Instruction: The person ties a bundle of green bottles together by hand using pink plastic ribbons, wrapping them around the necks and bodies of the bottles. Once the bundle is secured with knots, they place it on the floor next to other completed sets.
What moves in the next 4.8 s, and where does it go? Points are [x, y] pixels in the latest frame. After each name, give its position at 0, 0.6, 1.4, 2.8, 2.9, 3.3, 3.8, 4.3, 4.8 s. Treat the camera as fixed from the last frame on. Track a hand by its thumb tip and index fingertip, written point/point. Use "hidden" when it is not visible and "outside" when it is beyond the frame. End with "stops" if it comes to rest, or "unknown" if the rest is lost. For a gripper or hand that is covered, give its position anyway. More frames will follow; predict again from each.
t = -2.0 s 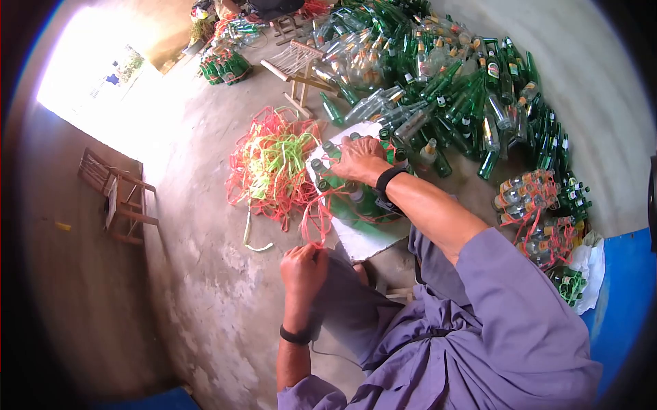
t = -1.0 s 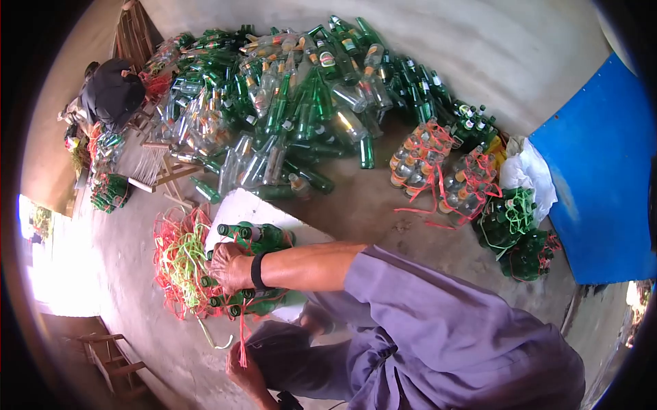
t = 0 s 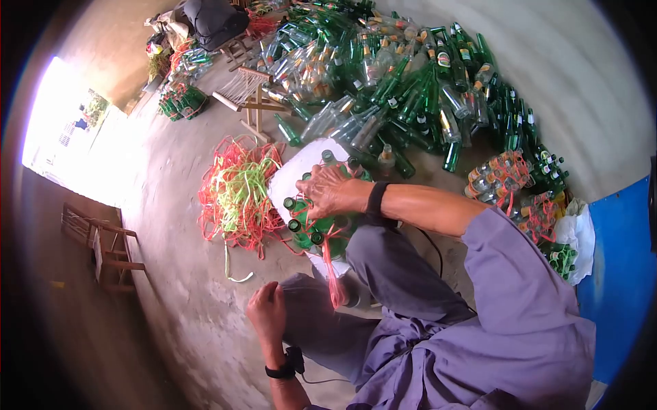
green bottle bundle tied with pink ribbon: [328, 205] [358, 197] [443, 209] [498, 275] [499, 274] [499, 276] [500, 278] [503, 277] [506, 273]
left hand: [278, 288]/[273, 285] [277, 289]/[273, 286] [280, 285]/[276, 281] [303, 257]/[297, 253] [306, 255]/[299, 252] [302, 256]/[300, 258] [353, 237]/[347, 234] [372, 222]/[365, 219] [381, 213]/[376, 210]
right hand: [313, 216]/[309, 191] [344, 200]/[335, 176] [448, 202]/[455, 179] [506, 279]/[517, 271] [507, 278]/[518, 270] [507, 279]/[518, 271] [507, 280]/[519, 272] [507, 275]/[518, 269] [507, 272]/[521, 266]

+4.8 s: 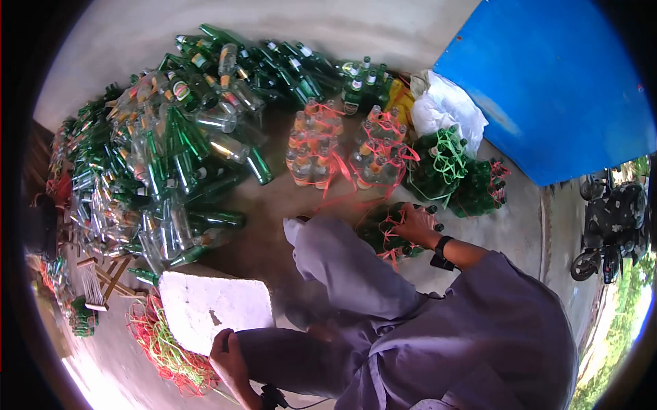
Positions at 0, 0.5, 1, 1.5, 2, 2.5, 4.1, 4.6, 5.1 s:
green bottle bundle tied with pink ribbon: [395, 230] [401, 230] [420, 227] [450, 227] [452, 231] [452, 231] [452, 233] stops
left hand: [232, 337]/[229, 332] [224, 335]/[224, 332] [219, 333]/[221, 330] [219, 329]/[221, 327] [218, 325]/[220, 324] [223, 325]/[223, 325] [229, 323]/[227, 321] [221, 325]/[222, 325] [220, 331]/[221, 330]
right hand: [395, 229]/[406, 208] [402, 231]/[409, 211] [425, 226]/[434, 212] [460, 225]/[470, 214] [469, 227]/[480, 220] [466, 232]/[462, 230] [462, 229]/[465, 221] [465, 226]/[479, 220] [467, 226]/[479, 218]

